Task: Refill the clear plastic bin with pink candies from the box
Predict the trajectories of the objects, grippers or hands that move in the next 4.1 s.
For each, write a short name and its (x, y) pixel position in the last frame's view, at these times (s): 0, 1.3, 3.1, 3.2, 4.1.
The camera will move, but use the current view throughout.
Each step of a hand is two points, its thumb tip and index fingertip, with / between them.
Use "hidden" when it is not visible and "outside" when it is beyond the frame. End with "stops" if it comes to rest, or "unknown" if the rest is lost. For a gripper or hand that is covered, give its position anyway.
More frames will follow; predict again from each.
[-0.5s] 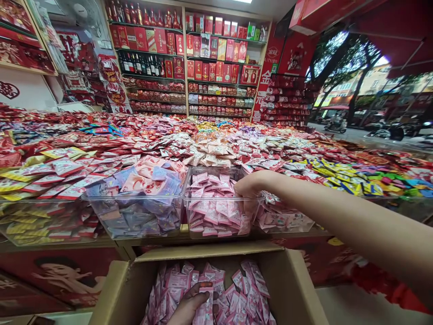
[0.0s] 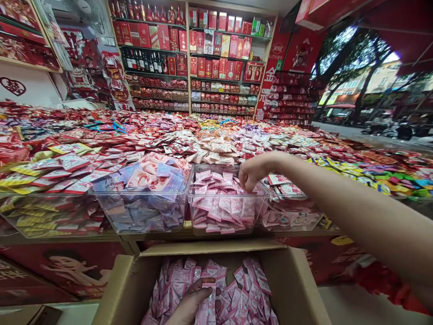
pink candy packet: (206, 304) (207, 304) hidden (207, 292) (207, 285)
right hand: (250, 192)/(248, 193) (252, 204)/(248, 204) (210, 186)/(204, 187) (215, 173)/(212, 175) (223, 303)/(224, 283)

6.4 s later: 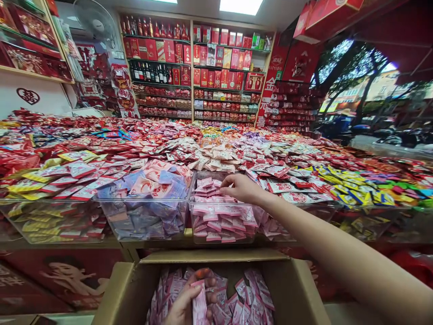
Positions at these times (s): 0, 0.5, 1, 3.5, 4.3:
pink candy packet: (199, 302) (208, 300) (213, 295) hidden hidden
handful of pink candy packets: hidden hidden hidden outside (196, 302)
left hand: (203, 283)/(206, 271) (200, 279)/(205, 272) (214, 284)/(213, 274) unknown
right hand: (222, 186)/(223, 188) outside/(205, 314) (222, 297)/(227, 296) outside/(218, 323) (217, 292)/(218, 286)

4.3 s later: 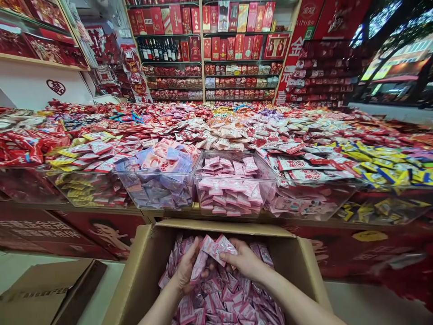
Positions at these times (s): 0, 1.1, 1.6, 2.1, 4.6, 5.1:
pink candy packet: (224, 249) (227, 265) (225, 276) (207, 255) (236, 166) hidden
right hand: (220, 255)/(221, 251) (230, 267)/(227, 268) (231, 275)/(228, 278) (210, 262)/(211, 253) (237, 173)/(236, 167) (227, 157)/(223, 153)

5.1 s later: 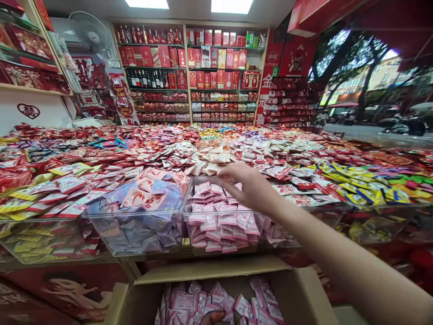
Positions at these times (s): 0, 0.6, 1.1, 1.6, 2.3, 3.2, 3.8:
handful of pink candy packets: hidden (202, 324) outside outside outside outside (221, 314)
pink candy packet: hidden outside (223, 318) (223, 318) (237, 193) hidden hidden
right hand: (222, 191)/(217, 186) (234, 319)/outside outside (238, 323)/(231, 308) (240, 199)/(237, 196) (239, 185)/(231, 184) outside/(220, 318)

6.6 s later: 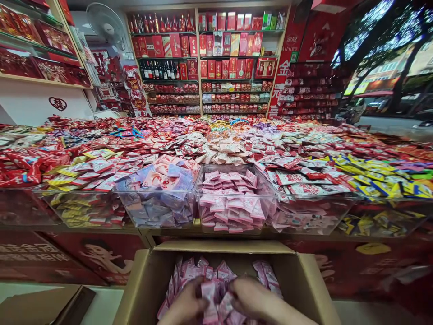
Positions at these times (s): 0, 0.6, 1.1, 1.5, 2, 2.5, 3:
pink candy packet: hidden (220, 278) (221, 288) (215, 284) (220, 169) (209, 168) hidden
pink candy packet: (210, 300) (216, 298) (217, 301) (212, 299) (210, 288) (211, 280) (222, 283)
left hand: (211, 299)/(211, 286) (212, 279)/(209, 267) (215, 277)/(212, 280) (206, 270)/(208, 270) (209, 277)/(206, 270) (201, 287)/(203, 268) (215, 284)/(215, 268)

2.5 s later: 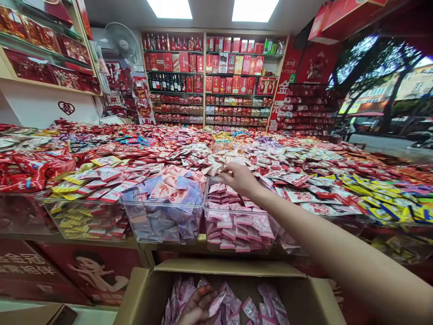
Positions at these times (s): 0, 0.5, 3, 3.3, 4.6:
pink candy packet: (216, 304) (229, 308) (234, 183) hidden hidden
pink candy packet: hidden hidden hidden outside (226, 311)
left hand: (206, 312)/(207, 289) (223, 310)/(222, 290) unknown
right hand: (222, 176)/(220, 178) (240, 308)/(231, 304) (242, 187)/(234, 183) (246, 269)/(234, 270) outside/(233, 314)

